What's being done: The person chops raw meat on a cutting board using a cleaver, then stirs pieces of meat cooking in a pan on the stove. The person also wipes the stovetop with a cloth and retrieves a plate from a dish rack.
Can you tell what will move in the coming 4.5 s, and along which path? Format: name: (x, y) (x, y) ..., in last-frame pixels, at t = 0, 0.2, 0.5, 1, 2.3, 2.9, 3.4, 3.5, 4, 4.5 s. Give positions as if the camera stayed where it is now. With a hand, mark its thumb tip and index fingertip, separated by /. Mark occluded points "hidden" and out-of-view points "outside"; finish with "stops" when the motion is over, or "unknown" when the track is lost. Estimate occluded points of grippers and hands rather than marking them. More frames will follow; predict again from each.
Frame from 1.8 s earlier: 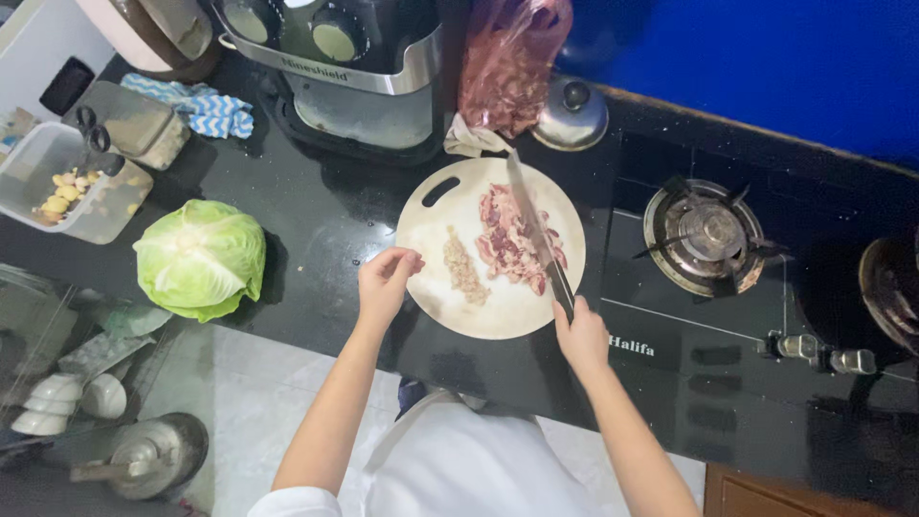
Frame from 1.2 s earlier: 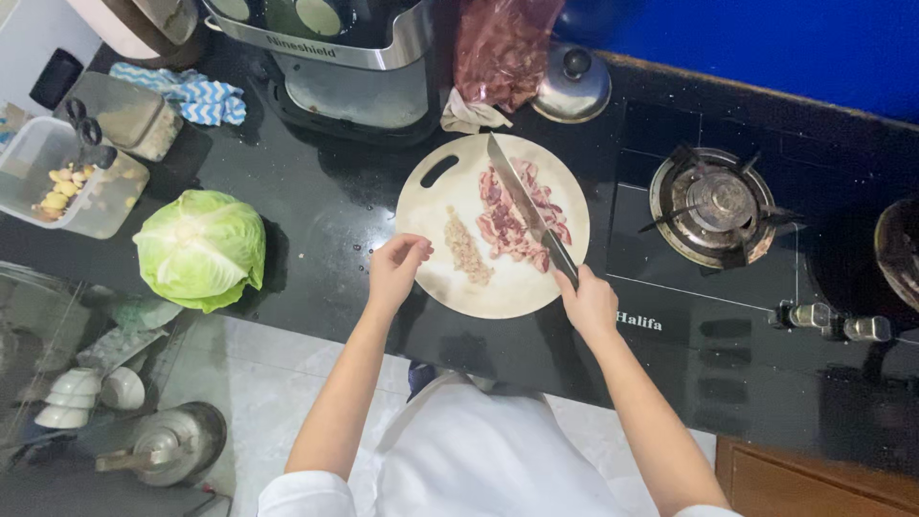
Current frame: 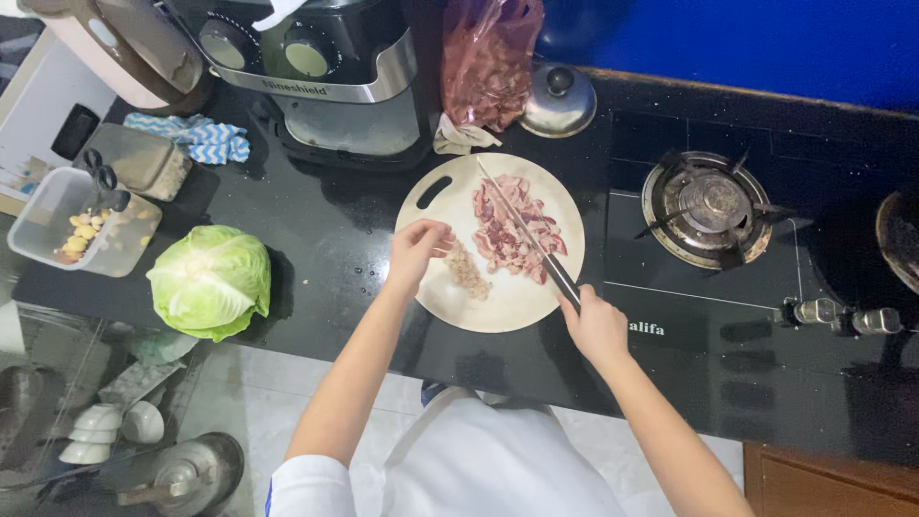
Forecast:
cleaver with black handle: (533, 240) (530, 249) (524, 255) (525, 234) (527, 252) (519, 268) (513, 266) (510, 265) (514, 256) (526, 237)
left hand: (440, 227)/(448, 230) (447, 227)/(455, 230) (441, 236)/(449, 238) (424, 238)/(432, 240) (435, 237)/(441, 237) (434, 241)/(439, 237) (435, 244)/(441, 241) (435, 244)/(440, 240) (428, 246)/(433, 244) (424, 252)/(428, 250)
right hand: (560, 297)/(581, 303) (553, 302)/(573, 309) (551, 306)/(571, 312) (555, 298)/(573, 305) (561, 315)/(580, 320) (556, 321)/(573, 325) (548, 325)/(563, 329) (547, 326)/(560, 329) (549, 311)/(563, 315) (552, 295)/(572, 303)

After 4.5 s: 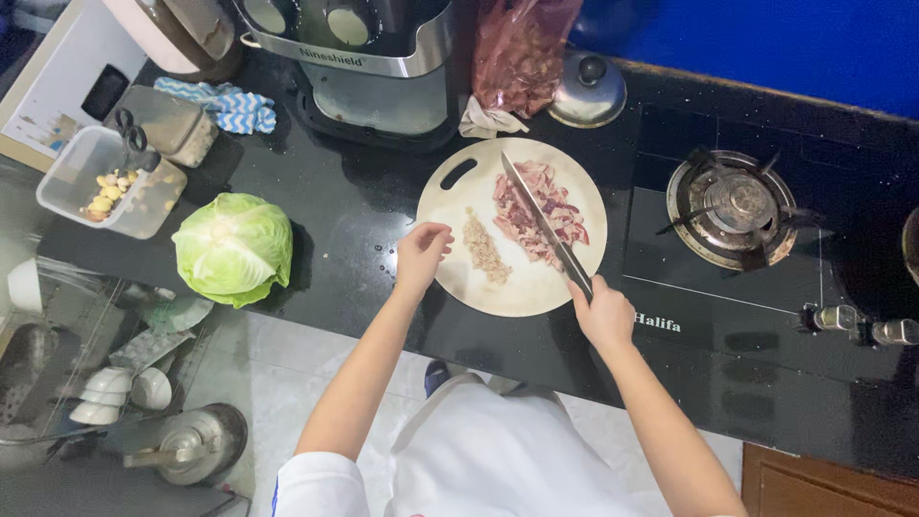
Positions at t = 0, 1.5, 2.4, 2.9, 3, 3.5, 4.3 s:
cleaver with black handle: (547, 227) (612, 220) (594, 228) (593, 228) (594, 230) (577, 222) (541, 239)
left hand: (445, 234)/(449, 233) (456, 234)/(460, 232) (410, 244)/(399, 226) (419, 263)/(414, 225) (422, 257)/(411, 220) (426, 259)/(411, 217) (424, 251)/(404, 213)
right hand: (571, 286)/(589, 295) (640, 273)/(637, 291) (624, 276)/(624, 295) (633, 272)/(632, 292) (633, 273)/(632, 293) (606, 270)/(605, 289) (576, 309)/(591, 305)

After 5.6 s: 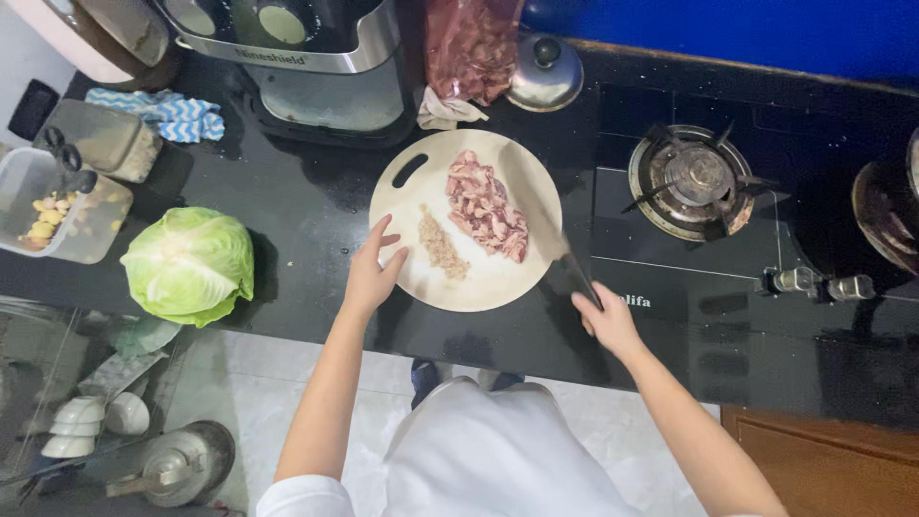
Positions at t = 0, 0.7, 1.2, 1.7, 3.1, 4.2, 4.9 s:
cleaver with black handle: (546, 230) (512, 251) (599, 211) (542, 225) (560, 233) (916, 474) (551, 196)
left hand: (406, 251)/(387, 216) (417, 244)/(404, 207) (410, 245)/(403, 219) (389, 260)/(358, 235) (449, 233)/(436, 200) (813, 467)/(835, 470) (525, 247)/(533, 234)
right hand: (575, 298)/(577, 297) (556, 300)/(561, 325) (631, 267)/(631, 289) (571, 276)/(572, 298) (591, 309)/(591, 300) outside (579, 263)/(588, 261)

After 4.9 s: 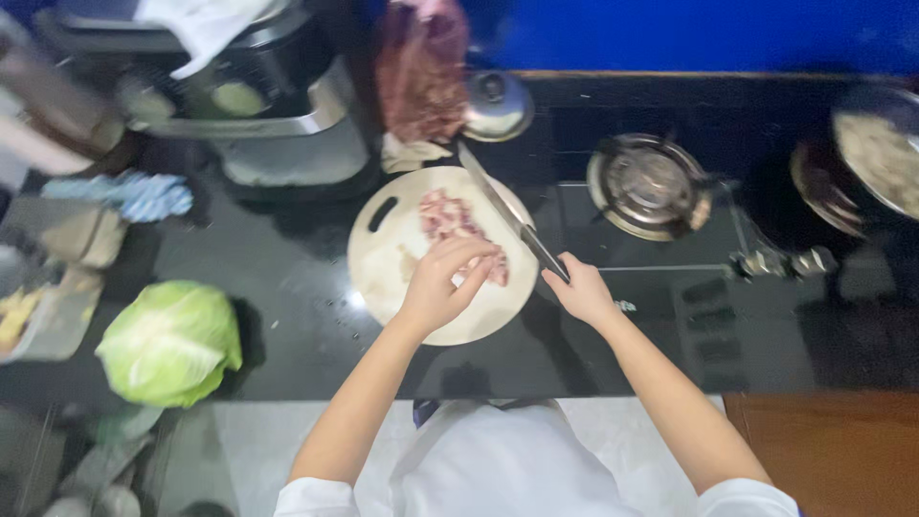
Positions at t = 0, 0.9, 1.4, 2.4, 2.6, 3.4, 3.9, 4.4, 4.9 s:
cleaver with black handle: (511, 213) (512, 220) (496, 256) (493, 267) (493, 270) (478, 246) (471, 255) (465, 254) (526, 266)
left hand: (487, 264)/(493, 251) (414, 288)/(417, 275) (415, 283)/(421, 273) (409, 280)/(414, 270) (410, 282)/(415, 271) (385, 283)/(391, 271) stops
right hand: (547, 271)/(556, 268) (569, 242)/(574, 259) (547, 299)/(570, 297) (524, 330)/(542, 339) (522, 325)/(540, 337) (508, 304)/(528, 313) (509, 304)/(531, 311) (507, 310)/(528, 317) (550, 323)/(552, 340)

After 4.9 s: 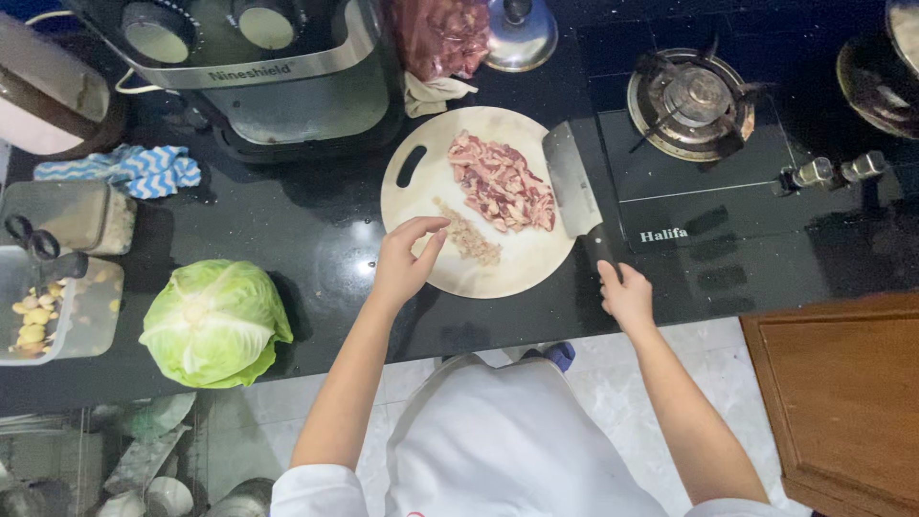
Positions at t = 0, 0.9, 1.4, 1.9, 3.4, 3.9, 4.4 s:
cleaver with black handle: (580, 205) (534, 194) (544, 187) (543, 193) (564, 220) (580, 219) (580, 219)
left hand: (442, 234)/(446, 223) (441, 233)/(443, 222) (442, 232)/(444, 219) (442, 232)/(444, 221) (477, 240)/(483, 229) (575, 262)/(580, 257) (513, 292)/(514, 280)
right hand: (601, 264)/(603, 282) (561, 246)/(581, 247) (575, 254)/(592, 256) (571, 256)/(586, 262) (586, 284)/(604, 283) (653, 306)/(658, 308) (595, 255)/(593, 255)

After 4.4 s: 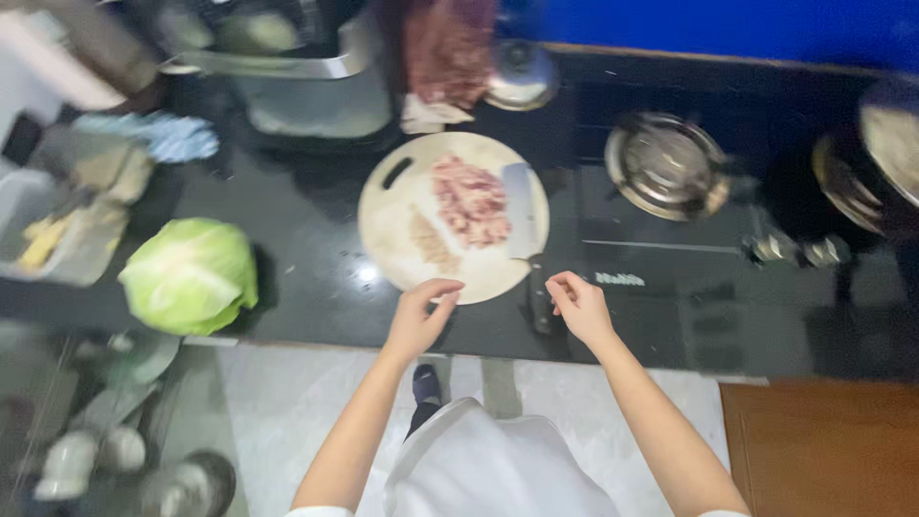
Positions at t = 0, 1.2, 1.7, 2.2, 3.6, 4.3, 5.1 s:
white cloth: hidden outside outside (240, 173) (813, 388) outside outside
left hand: (454, 297)/(458, 287) (298, 175)/(300, 164) (236, 207)/(238, 193) (208, 264)/(210, 249) (767, 410)/(773, 404) (824, 268)/(829, 267) (847, 237)/(844, 229)
right hand: (549, 284)/(550, 284) outside (157, 10)/outside (243, 164)/(247, 154) (812, 404)/(812, 380) outside outside

